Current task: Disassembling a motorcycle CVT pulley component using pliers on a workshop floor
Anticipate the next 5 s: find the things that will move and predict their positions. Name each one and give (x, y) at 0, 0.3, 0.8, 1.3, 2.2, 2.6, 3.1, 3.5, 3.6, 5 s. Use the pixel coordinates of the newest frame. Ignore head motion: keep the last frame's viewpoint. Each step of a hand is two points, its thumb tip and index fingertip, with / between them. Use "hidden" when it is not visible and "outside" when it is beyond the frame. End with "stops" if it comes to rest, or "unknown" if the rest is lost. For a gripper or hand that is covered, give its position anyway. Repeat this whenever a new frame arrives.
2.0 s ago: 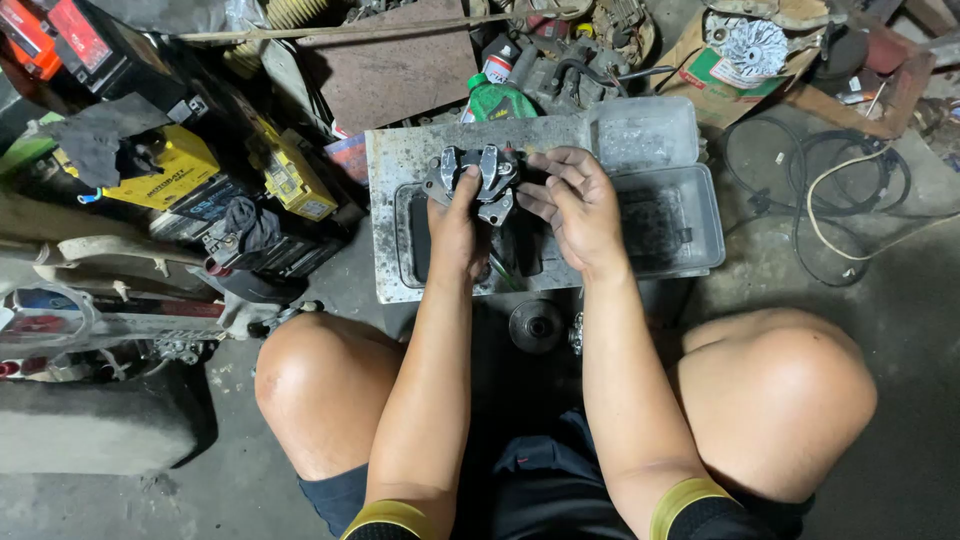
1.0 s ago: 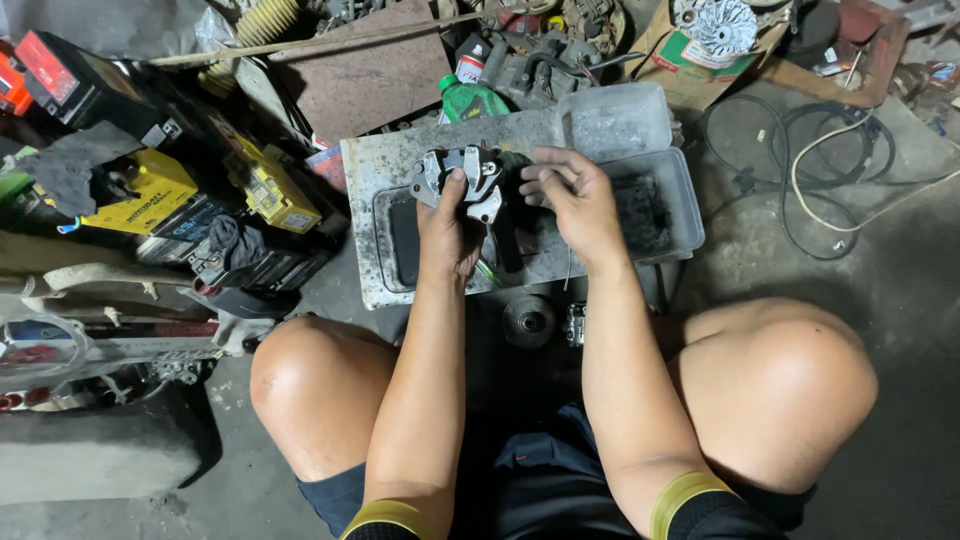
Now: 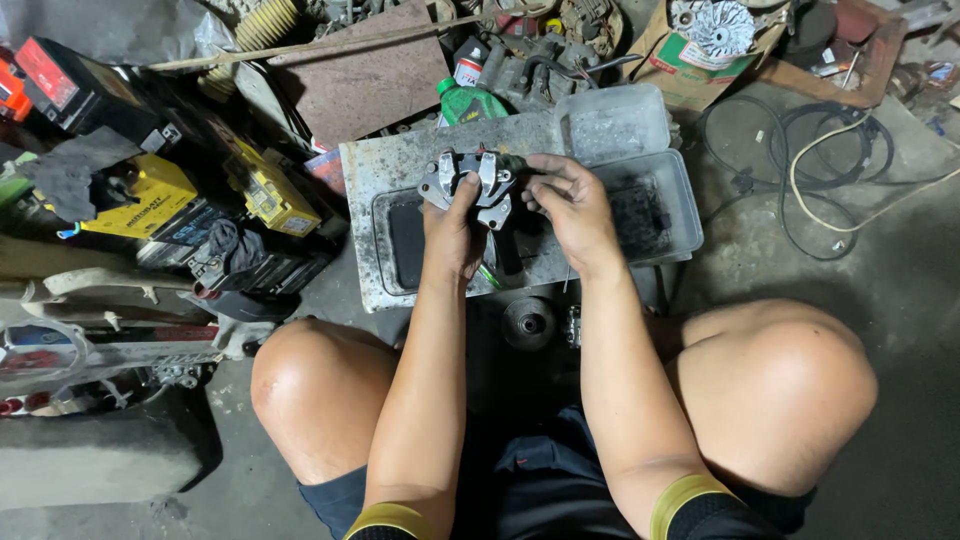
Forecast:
metal brake caliper assembly: (474, 183) (475, 183) (474, 184) (474, 184) (476, 183) (467, 185) (465, 183) (456, 185) stops
left hand: (475, 169)/(455, 167) (480, 169)/(457, 164) (481, 178)/(456, 169) (478, 182)/(470, 175) (480, 181)/(475, 177) (473, 175)/(469, 171) (471, 178)/(456, 170) (463, 185)/(459, 183) (459, 181)/(454, 178) (456, 180)/(435, 171)
right hand: (535, 190)/(531, 161) (522, 195)/(527, 162) (522, 200)/(520, 171) (516, 196)/(520, 168) (558, 172)/(559, 153) (653, 170)/(655, 161) (613, 211)/(616, 193) (620, 207)/(621, 200) (621, 210)/(620, 204) (509, 176)/(507, 156)

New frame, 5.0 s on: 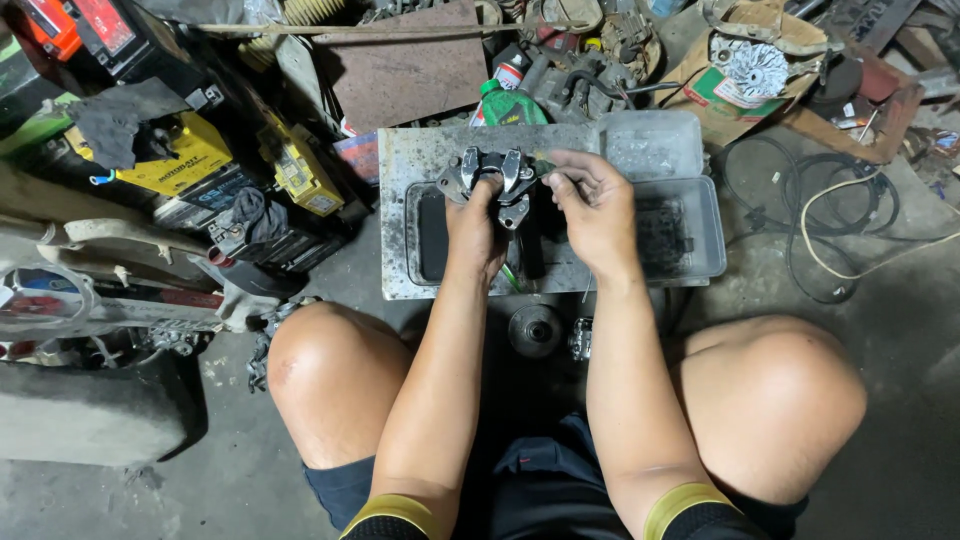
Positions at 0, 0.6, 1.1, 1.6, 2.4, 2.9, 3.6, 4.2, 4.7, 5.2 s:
metal brake caliper assembly: (489, 180) (489, 179) (494, 178) (504, 182) (503, 183) (501, 183) (502, 183) (507, 184) stops
left hand: (497, 175)/(474, 165) (500, 176)/(475, 164) (502, 170)/(472, 160) (512, 175)/(478, 164) (516, 180)/(479, 165) (512, 182)/(477, 165) (512, 182)/(466, 159) (522, 187)/(478, 155) stops
right hand: (552, 177)/(553, 157) (545, 182)/(545, 176) (552, 184)/(546, 174) (557, 192)/(555, 183) (557, 193)/(555, 186) (555, 190)/(554, 182) (543, 194)/(546, 182) (551, 192)/(550, 172) (562, 187)/(562, 183) (566, 184)/(567, 183)

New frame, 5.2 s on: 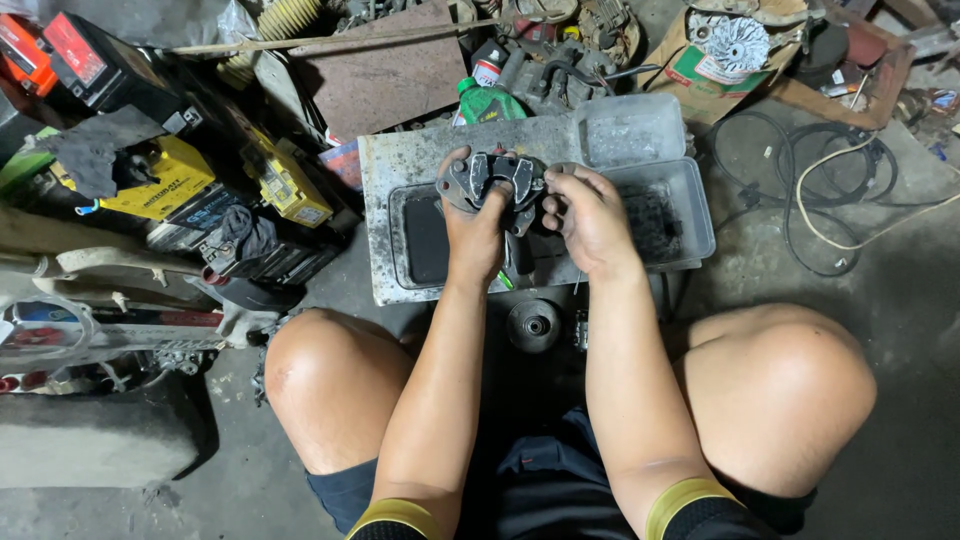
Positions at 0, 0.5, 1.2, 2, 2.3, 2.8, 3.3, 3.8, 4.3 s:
metal brake caliper assembly: (495, 180) (489, 181) (486, 179) (478, 177) stops
left hand: (504, 188)/(461, 152) (501, 185)/(456, 153) (496, 177)/(451, 152) (488, 175)/(450, 160) (489, 175)/(451, 160) (489, 176)/(451, 162) (485, 175)/(451, 168) stops
right hand: (547, 176)/(549, 175) (547, 174)/(545, 167) (547, 173)/(542, 170) (555, 192)/(545, 171) (558, 198)/(547, 171) (544, 196)/(539, 184) (537, 205)/(532, 200) (535, 210)/(544, 220) (548, 186)/(544, 173)

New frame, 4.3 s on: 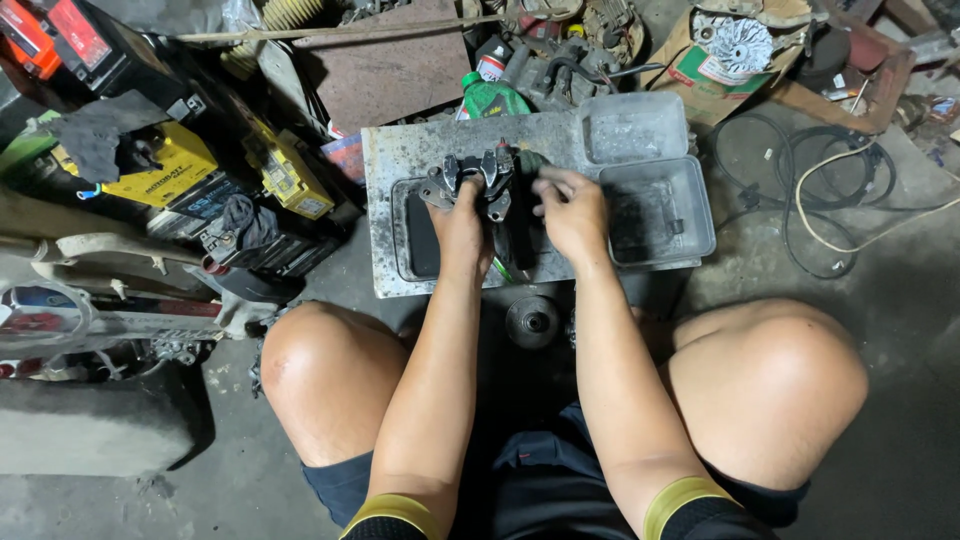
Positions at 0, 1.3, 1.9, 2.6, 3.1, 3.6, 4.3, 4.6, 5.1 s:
metal brake caliper assembly: (471, 179) (481, 184) (477, 186) (474, 183) (483, 184) (483, 184) (484, 182) (485, 186) (490, 187)

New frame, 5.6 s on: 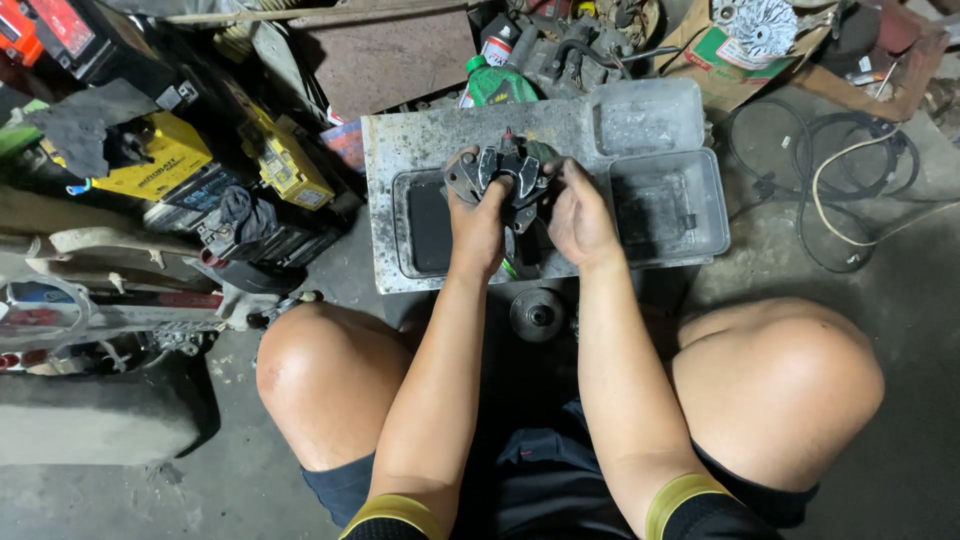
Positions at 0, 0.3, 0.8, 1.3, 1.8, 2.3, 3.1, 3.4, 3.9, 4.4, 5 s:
metal brake caliper assembly: (499, 179) (502, 171) (499, 171) (493, 173) (496, 177) (496, 177) (493, 178) (487, 176) (459, 177) (467, 178) (477, 179)
left hand: (500, 178)/(464, 148) (511, 179)/(467, 149) (506, 175)/(462, 157) (498, 171)/(463, 154) (508, 177)/(463, 154) (499, 177)/(478, 164) (510, 178)/(469, 144) (501, 176)/(462, 143) (460, 166)/(453, 159) (470, 169)/(453, 163) (482, 170)/(460, 162)
right hand: (555, 157)/(539, 156) (554, 158)/(551, 151) (553, 154)/(553, 152) (559, 159)/(552, 152) (549, 165)/(548, 168) (543, 165)/(543, 169) (542, 163)/(540, 164) (551, 160)/(549, 159) (564, 197)/(542, 204) (567, 198)/(547, 203) (548, 187)/(536, 171)

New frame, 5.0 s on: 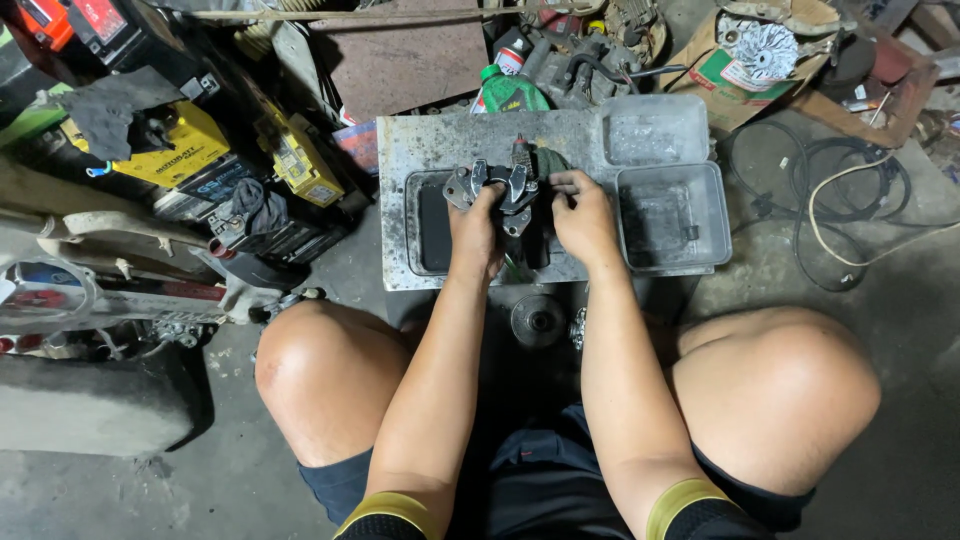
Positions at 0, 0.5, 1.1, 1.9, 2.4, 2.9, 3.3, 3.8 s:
left hand: (497, 181)/(476, 172) (485, 186)/(465, 178) (489, 187)/(482, 181) (496, 189)/(492, 181) (493, 186)/(485, 178) (476, 169)/(491, 170) (490, 173)/(482, 171) (507, 175)/(468, 159)
right hand: (560, 199)/(549, 184) (571, 195)/(559, 184) (554, 190)/(540, 179) (557, 192)/(542, 180) (554, 182)/(539, 177) stops

